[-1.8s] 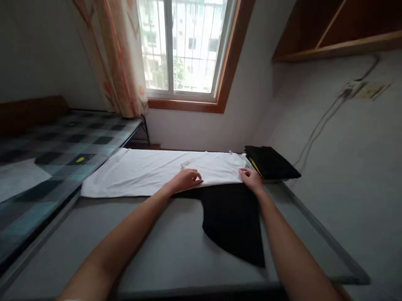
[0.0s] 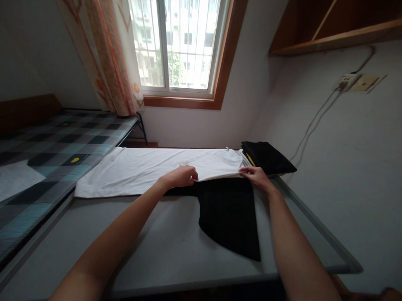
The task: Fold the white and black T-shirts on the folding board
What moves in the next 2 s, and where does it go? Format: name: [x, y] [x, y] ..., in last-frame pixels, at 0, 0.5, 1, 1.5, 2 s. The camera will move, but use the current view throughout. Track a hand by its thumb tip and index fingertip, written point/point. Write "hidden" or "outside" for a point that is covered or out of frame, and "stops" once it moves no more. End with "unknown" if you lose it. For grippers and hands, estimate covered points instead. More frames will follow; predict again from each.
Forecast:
left hand: [191, 182]/[197, 183] [206, 190]/[212, 184] [208, 192]/[215, 185] [202, 184]/[203, 187] [195, 183]/[198, 183]
right hand: [239, 173]/[238, 173] [224, 176]/[221, 176] [224, 177]/[229, 183] [223, 174]/[226, 179] [216, 182]/[218, 183]

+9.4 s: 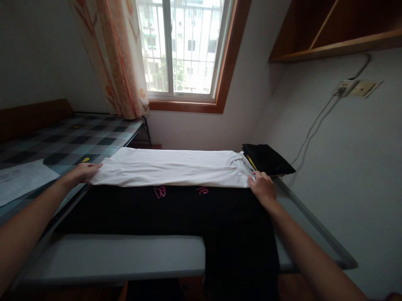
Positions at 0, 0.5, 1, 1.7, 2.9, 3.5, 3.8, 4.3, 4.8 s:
right hand: [250, 176]/[252, 175] [256, 181]/[258, 186] [253, 181]/[255, 180] [236, 172]/[234, 171] [237, 169]/[239, 171] [237, 169]/[238, 167] [223, 175]/[222, 170] [245, 188]/[237, 182] [256, 178]/[252, 178]

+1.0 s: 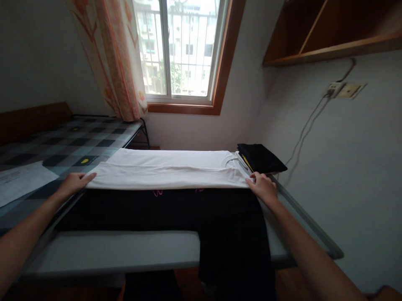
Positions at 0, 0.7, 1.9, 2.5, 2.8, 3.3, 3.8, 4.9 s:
white T-shirt: [172, 170] [171, 171] [167, 170] [174, 168] [175, 168] [176, 168] [175, 166] [170, 181]
left hand: [96, 175]/[89, 182] [159, 162]/[160, 160] [196, 165]/[189, 167] [127, 162]/[123, 164] [138, 169]/[140, 164] [114, 183]/[123, 182] [82, 177]/[93, 176] [71, 204]/[75, 204]
right hand: [247, 179]/[250, 178] [231, 170]/[230, 170] [232, 168]/[234, 169] [233, 167]/[233, 166] [218, 173]/[218, 169] [240, 186]/[232, 180] [250, 176]/[246, 176] [257, 204]/[252, 204]

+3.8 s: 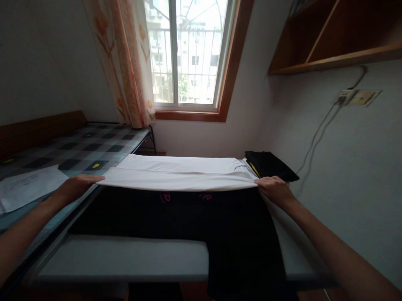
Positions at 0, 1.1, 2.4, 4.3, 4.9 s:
white T-shirt: [182, 173] [178, 188] [177, 191] [174, 192] [173, 192]
left hand: [94, 182]/[104, 181] [84, 208]/[87, 208] [187, 175]/[188, 167] stops
right hand: [259, 185]/[255, 185] [268, 216]/[263, 215] [233, 170]/[235, 173] [216, 146]/[215, 146] [217, 165]/[219, 159]

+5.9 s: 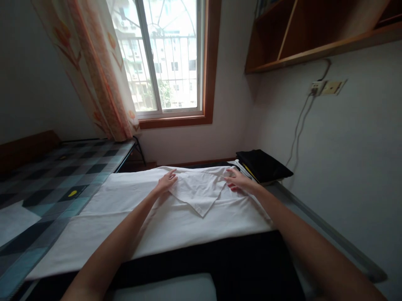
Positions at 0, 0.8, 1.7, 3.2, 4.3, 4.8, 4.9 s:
white T-shirt: [165, 213] [165, 214] [168, 214] [168, 216] [171, 213] stops
right hand: [223, 178]/[225, 171] [223, 164]/[220, 161] [225, 159]/[224, 157] [225, 166]/[221, 163] stops

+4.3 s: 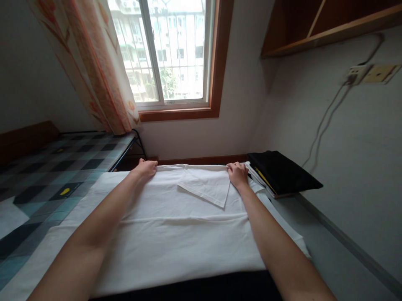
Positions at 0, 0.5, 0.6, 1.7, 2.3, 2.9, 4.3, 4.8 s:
white T-shirt: [168, 222] [170, 222] [170, 222] [165, 234] [162, 233] [159, 230] [165, 231] [173, 226]
left hand: [154, 170]/[156, 170] [119, 175]/[118, 174] [111, 176]/[111, 176] [40, 228]/[60, 220] [73, 242]/[86, 226] [195, 225]/[196, 216] [195, 224]/[199, 206] [136, 204]/[138, 192]
right hand: [229, 169]/[226, 167] [229, 169]/[226, 167] [230, 169]/[226, 167] [256, 201]/[249, 199] [261, 206]/[256, 201] [250, 200]/[248, 193] [208, 206]/[209, 191] [229, 201]/[234, 187]

